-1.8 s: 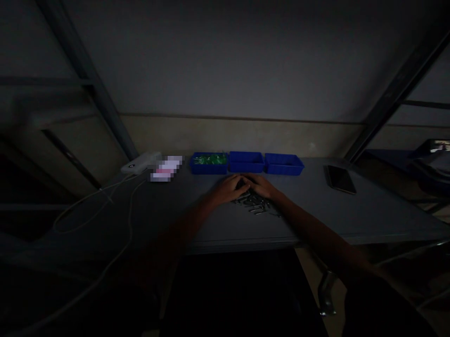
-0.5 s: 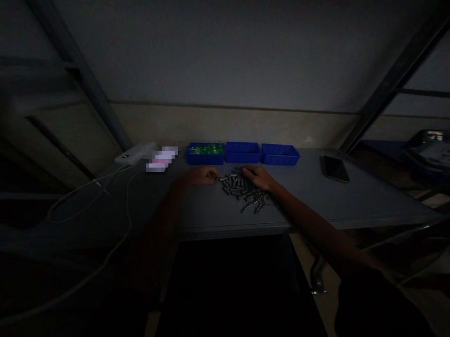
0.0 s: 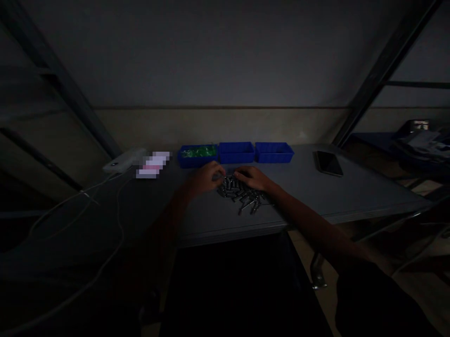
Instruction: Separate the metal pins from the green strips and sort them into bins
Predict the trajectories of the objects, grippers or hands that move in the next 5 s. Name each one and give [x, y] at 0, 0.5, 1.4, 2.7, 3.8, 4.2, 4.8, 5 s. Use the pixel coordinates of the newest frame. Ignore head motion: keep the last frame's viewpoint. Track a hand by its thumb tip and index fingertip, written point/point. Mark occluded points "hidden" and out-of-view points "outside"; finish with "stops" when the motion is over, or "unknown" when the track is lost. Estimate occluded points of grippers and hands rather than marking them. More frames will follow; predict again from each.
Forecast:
small metal pin: [224, 176] [228, 174] [236, 170] [235, 164] [246, 151] hidden hidden hidden
small metal pin: hidden hidden hidden hidden hidden hidden [214, 178] [215, 162]
left hand: [223, 179]/[225, 176] [225, 192]/[224, 191] [233, 172]/[231, 170] [233, 162]/[232, 175] [221, 177]/[219, 177] [221, 180]/[222, 179] [214, 179]/[212, 180] [214, 164]/[214, 165]
right hand: [234, 174]/[232, 176] [233, 174]/[232, 177] [239, 171]/[239, 175] [237, 171]/[235, 168] [247, 147]/[250, 149] [248, 150]/[249, 152] [246, 153]/[250, 152] [244, 154]/[248, 153]

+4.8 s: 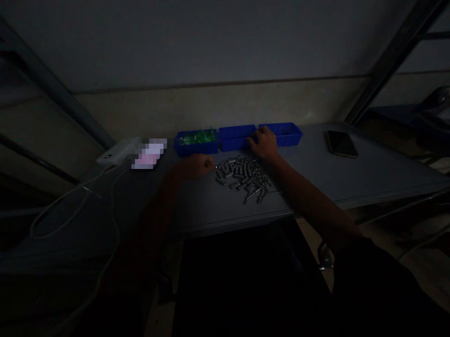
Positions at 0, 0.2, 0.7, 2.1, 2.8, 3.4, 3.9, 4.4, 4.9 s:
small metal pin: [215, 167] [215, 150] [218, 150] [225, 148] [227, 147] [228, 145] [228, 146] [226, 149] [239, 139]
left hand: [215, 168]/[213, 169] [214, 151]/[213, 152] [216, 152]/[218, 150] [223, 148]/[224, 140] [226, 148]/[226, 147] [227, 149]/[227, 148] [228, 150]/[226, 146] [224, 145]/[223, 157] [227, 157]/[224, 161]
right hand: [248, 138]/[252, 137] [246, 139]/[250, 137] [247, 137]/[249, 139] [227, 151]/[228, 152] [227, 145]/[230, 153] [227, 145]/[229, 148] [227, 144]/[230, 150] [226, 148]/[228, 153] [238, 138]/[241, 139]

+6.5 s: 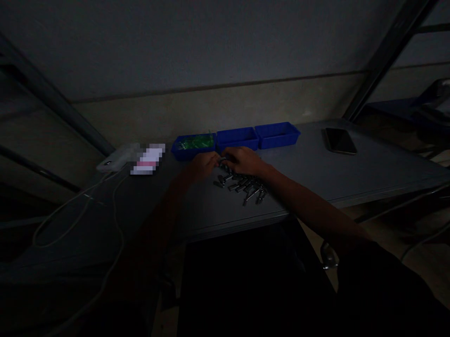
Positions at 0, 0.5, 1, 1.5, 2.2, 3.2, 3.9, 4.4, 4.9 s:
small metal pin: [221, 158] [222, 154] [222, 154] [223, 152] [223, 150] [250, 135] hidden hidden hidden
left hand: [219, 156]/[219, 166] [221, 157]/[222, 154] [219, 153]/[219, 162] [221, 155]/[221, 152] [221, 154]/[222, 151] [222, 167]/[225, 164] [220, 166]/[221, 164] [219, 157]/[220, 159] [223, 153]/[224, 155]
right hand: [224, 162]/[221, 156] [224, 156]/[224, 158] [224, 158]/[222, 151] [223, 154]/[225, 155] [224, 151]/[224, 152] [249, 133]/[253, 135] [251, 137]/[254, 137] [237, 145]/[237, 140] [225, 153]/[224, 154]

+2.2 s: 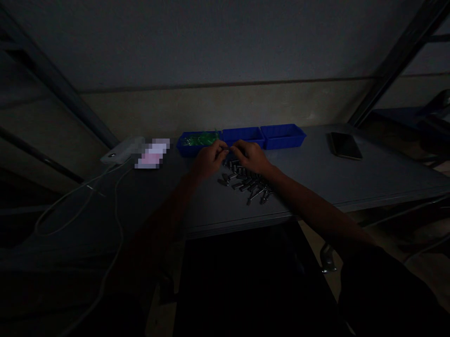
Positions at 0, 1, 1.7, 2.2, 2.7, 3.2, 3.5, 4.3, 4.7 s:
small metal pin: [229, 148] [256, 135] hidden hidden hidden hidden hidden hidden hidden
small metal pin: hidden hidden hidden [225, 155] [230, 151] [231, 148] [252, 138] hidden hidden
left hand: [227, 152]/[228, 149] [227, 165]/[229, 163] [224, 164]/[225, 162] [224, 155]/[224, 157] [229, 151]/[229, 153] [227, 151]/[230, 149] [227, 162]/[230, 161] [223, 149]/[226, 147] [228, 150]/[228, 146]
right hand: [230, 149]/[230, 150] [255, 133]/[259, 135] [257, 137]/[259, 137] [243, 144]/[243, 139] [231, 151]/[230, 152] [233, 148]/[235, 148] [252, 137]/[254, 136] [232, 156]/[230, 155] [234, 148]/[235, 154]

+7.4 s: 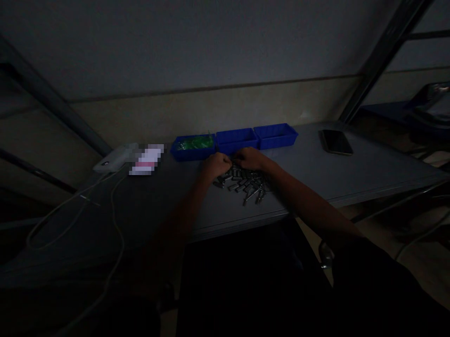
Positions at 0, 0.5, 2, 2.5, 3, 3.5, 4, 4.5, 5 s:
small metal pin: hidden hidden [225, 152] [228, 147] [230, 143] [269, 132] hidden hidden hidden
left hand: [227, 165]/[231, 166] [221, 165]/[227, 163] [222, 149]/[222, 157] [224, 147]/[224, 151] [225, 152]/[224, 156] [226, 165]/[224, 167] [220, 165]/[225, 163] [216, 169]/[218, 169] [220, 155]/[222, 154]
right hand: [236, 162]/[233, 161] [236, 163]/[233, 163] [230, 150]/[230, 154] [231, 146]/[231, 150] [236, 140]/[236, 146] [268, 130]/[268, 132] [270, 131]/[269, 131] [270, 130]/[269, 130] [237, 143]/[236, 143]

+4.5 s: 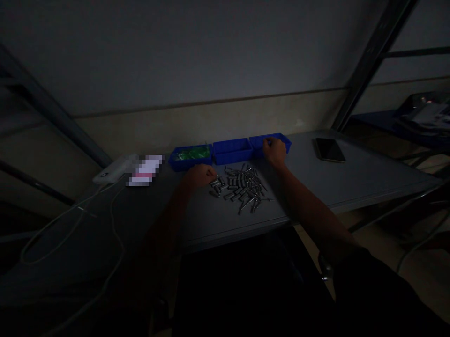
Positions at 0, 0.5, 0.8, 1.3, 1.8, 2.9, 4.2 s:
small metal pin: hidden [219, 164] [223, 163] [224, 158] [223, 158] [263, 140] hidden
left hand: [213, 178]/[216, 179] [217, 165]/[219, 163] [220, 162]/[221, 159] [219, 160]/[219, 159] [217, 156]/[219, 163] [223, 173]/[221, 174] [224, 163]/[224, 162]
right hand: [265, 140]/[265, 140] [233, 153]/[233, 153] [228, 163]/[225, 163] [229, 156]/[229, 160] [227, 157]/[228, 161] [261, 139]/[259, 140] [228, 157]/[235, 166]

